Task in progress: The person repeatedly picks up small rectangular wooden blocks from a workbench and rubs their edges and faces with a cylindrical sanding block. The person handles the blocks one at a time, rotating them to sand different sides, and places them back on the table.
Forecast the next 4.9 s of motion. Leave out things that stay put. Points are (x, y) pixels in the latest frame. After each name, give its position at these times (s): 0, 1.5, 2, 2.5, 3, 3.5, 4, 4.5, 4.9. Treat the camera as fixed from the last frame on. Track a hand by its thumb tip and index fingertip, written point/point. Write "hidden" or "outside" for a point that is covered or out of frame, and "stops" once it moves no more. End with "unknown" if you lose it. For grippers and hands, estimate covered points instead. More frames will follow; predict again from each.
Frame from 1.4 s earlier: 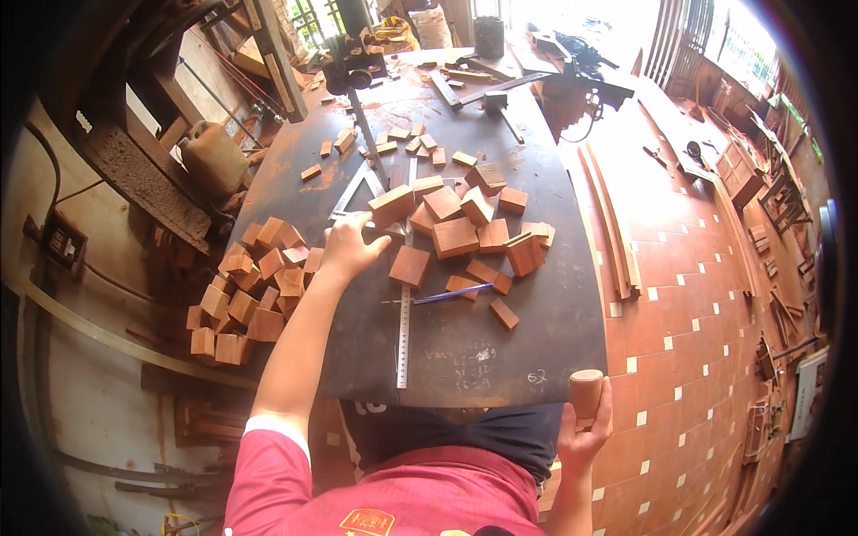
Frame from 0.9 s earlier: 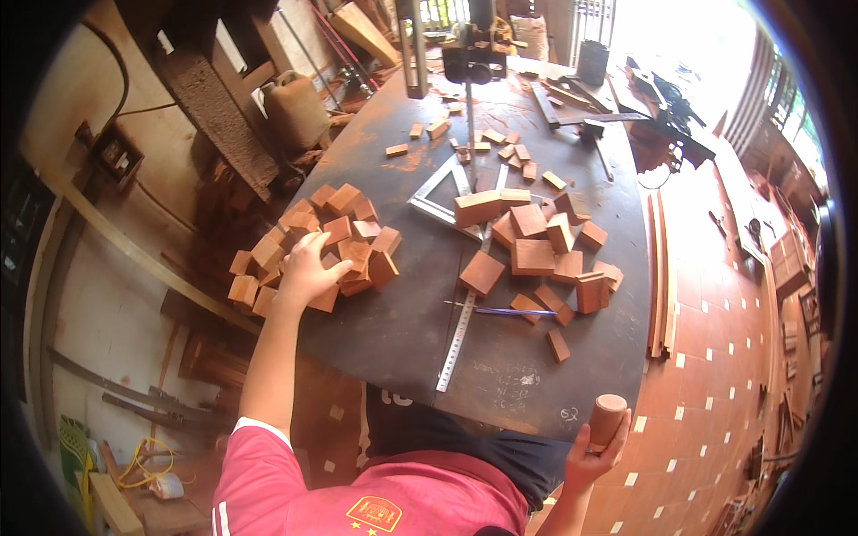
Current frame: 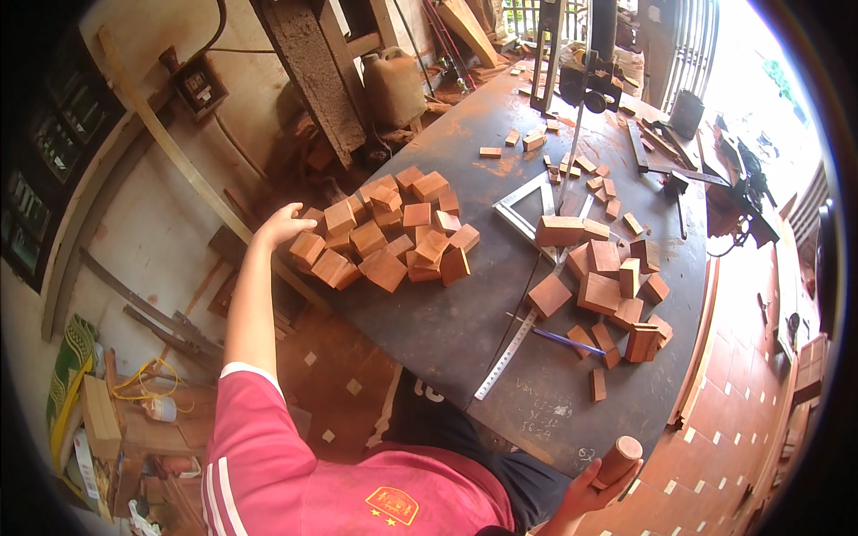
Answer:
cylindrical sanding block: (618, 461) (569, 420) (567, 427) (578, 417) (579, 402) (567, 427) (570, 414) (575, 416) (566, 429)
small rectangular wooden block: (312, 220) (555, 387) stops
left hand: (315, 226)/(301, 206) (542, 409)/(565, 369) (540, 414)/(568, 377) stops
right hand: (597, 462)/(637, 464) (550, 432)/(600, 408) (549, 431)/(605, 406) (559, 419)/(608, 403) (557, 409)/(613, 389) (544, 428)/(603, 408) (551, 418)/(606, 395) (553, 420)/(607, 402) (547, 427)/(601, 408)

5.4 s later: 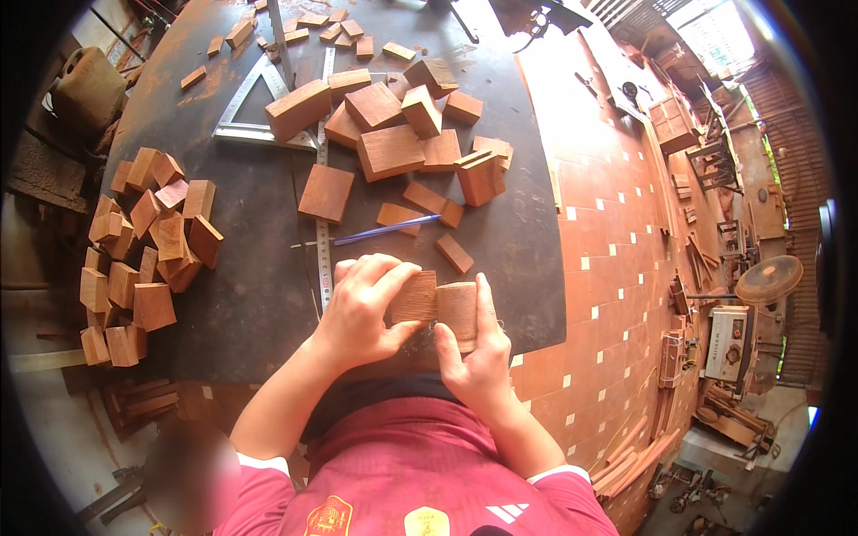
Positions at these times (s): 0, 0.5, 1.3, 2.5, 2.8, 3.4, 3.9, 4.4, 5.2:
cylindrical sanding block: (457, 312) (476, 305) (459, 316) (455, 311) (452, 301) (437, 304) (437, 303) (444, 293) (460, 310)
right hand: (437, 326)/(482, 271) (458, 318)/(497, 274) (441, 333)/(477, 284) (442, 339)/(471, 282) (437, 330)/(468, 275) (437, 325)/(458, 267) (435, 328)/(457, 266) (436, 323)/(461, 263) (440, 335)/(480, 279)

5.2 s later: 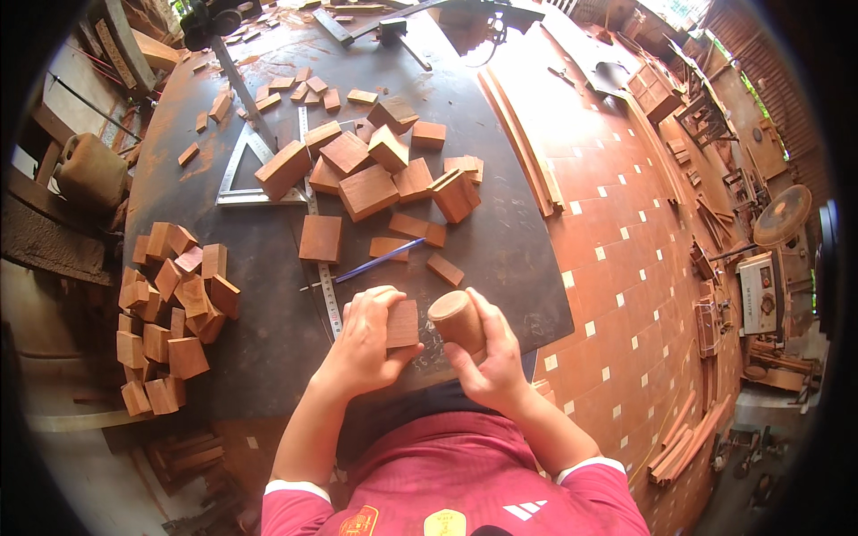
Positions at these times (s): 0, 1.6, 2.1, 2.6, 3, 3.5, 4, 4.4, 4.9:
cylindrical sanding block: (457, 322) (444, 346) (445, 327) (443, 314) (439, 313) (449, 341) (446, 316) (442, 308) (448, 315)
small rectangular wooden block: (401, 323) (415, 333) (415, 326) (414, 321) (412, 321) (416, 324) stops
left hand: (418, 350)/(402, 291) (414, 354)/(413, 305) (414, 347)/(414, 299) (415, 344)/(412, 294) (409, 342)/(413, 296) stops
right hand: (444, 347)/(469, 289) (429, 359)/(462, 297) (432, 342)/(463, 282) (430, 333)/(464, 274) (425, 336)/(460, 275) (433, 353)/(466, 292) (431, 337)/(464, 274) (429, 335)/(461, 272) (435, 338)/(469, 277)

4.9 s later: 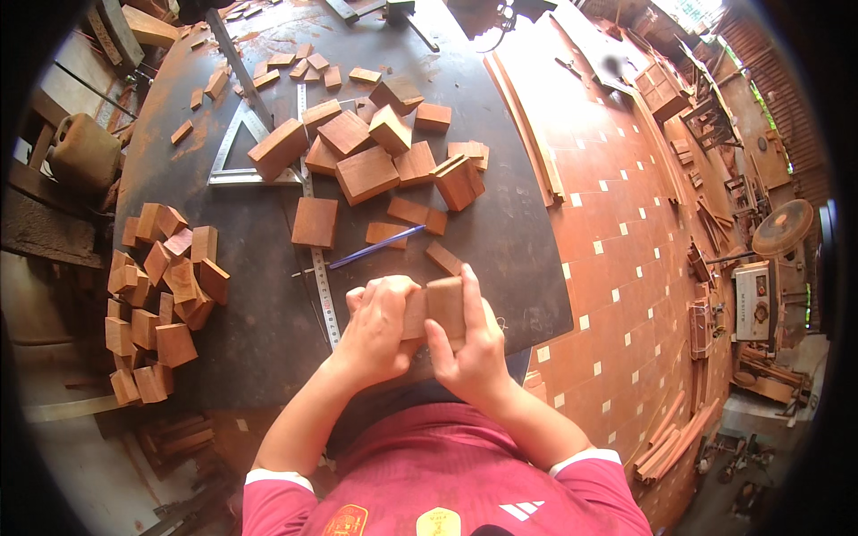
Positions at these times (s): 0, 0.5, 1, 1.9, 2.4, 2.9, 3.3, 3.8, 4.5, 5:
cylindrical sanding block: (445, 308) (449, 338) (444, 315) (450, 321) (468, 295) (494, 310) (464, 328) (437, 327) (424, 362) (444, 307)
right hand: (430, 331)/(469, 269) (433, 343)/(470, 286) (429, 334)/(468, 274) (430, 338)/(472, 280) (447, 314)/(495, 253) (473, 330)/(521, 277) (452, 346)/(489, 288) (429, 355)/(441, 303) (418, 377)/(427, 326) (429, 338)/(454, 286)

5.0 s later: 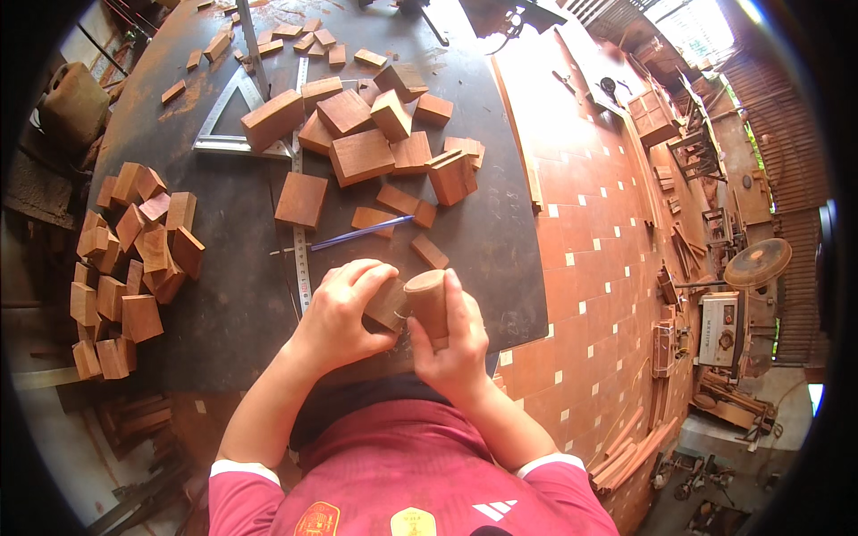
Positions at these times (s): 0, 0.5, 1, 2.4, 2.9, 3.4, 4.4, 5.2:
cylindrical sanding block: (428, 303) (428, 327) (414, 343) (459, 318) (461, 314) (449, 312) (449, 296) (454, 283)
small rectangular wooden block: (387, 304) (393, 304) (396, 304) (406, 323) (405, 322) (399, 305) (401, 300) (404, 299)
left hand: (390, 331)/(394, 274) (392, 331)/(397, 273) (394, 330)/(400, 274) (396, 344)/(391, 291) (406, 348)/(409, 290) (402, 332)/(391, 290) (396, 330)/(400, 283) (396, 326)/(397, 282)
right hand: (409, 333)/(442, 282) (414, 342)/(444, 292) (409, 354)/(428, 304) (440, 337)/(484, 284) (443, 332)/(487, 282) (428, 336)/(476, 282) (430, 324)/(471, 270) (431, 317)/(470, 261)

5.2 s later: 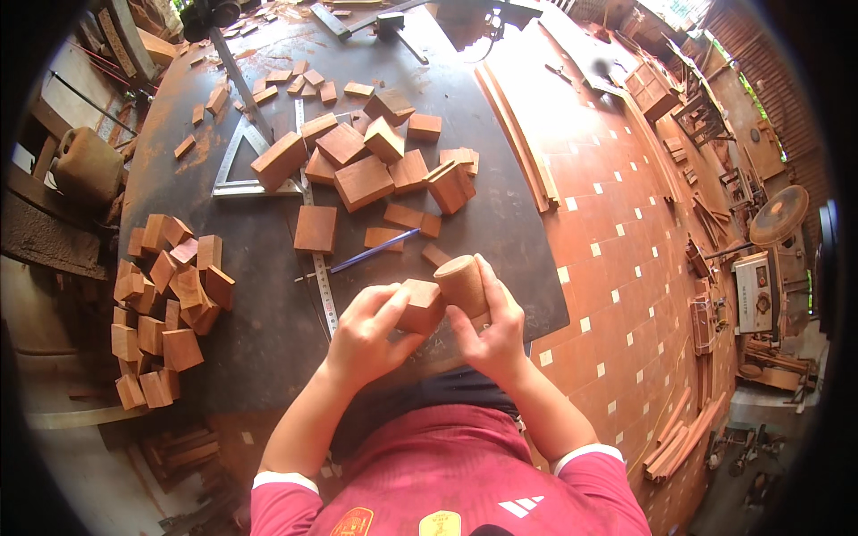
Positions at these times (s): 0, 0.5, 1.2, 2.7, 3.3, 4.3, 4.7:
cylindrical sanding block: (463, 285) (464, 283) (454, 302) (435, 298) (441, 309) (435, 288) (439, 299)
small rectangular wooden block: (420, 307) (419, 307) (399, 298) (397, 305) stops
left hand: (417, 334)/(410, 292) (415, 334)/(407, 295) (409, 323)/(390, 284) (408, 325)/(391, 290) stops
right hand: (446, 320)/(474, 262) (455, 313)/(484, 257) (447, 330)/(468, 269) (426, 326)/(450, 263) (429, 329)/(453, 266) (426, 318)/(451, 257) (427, 329)/(450, 268)

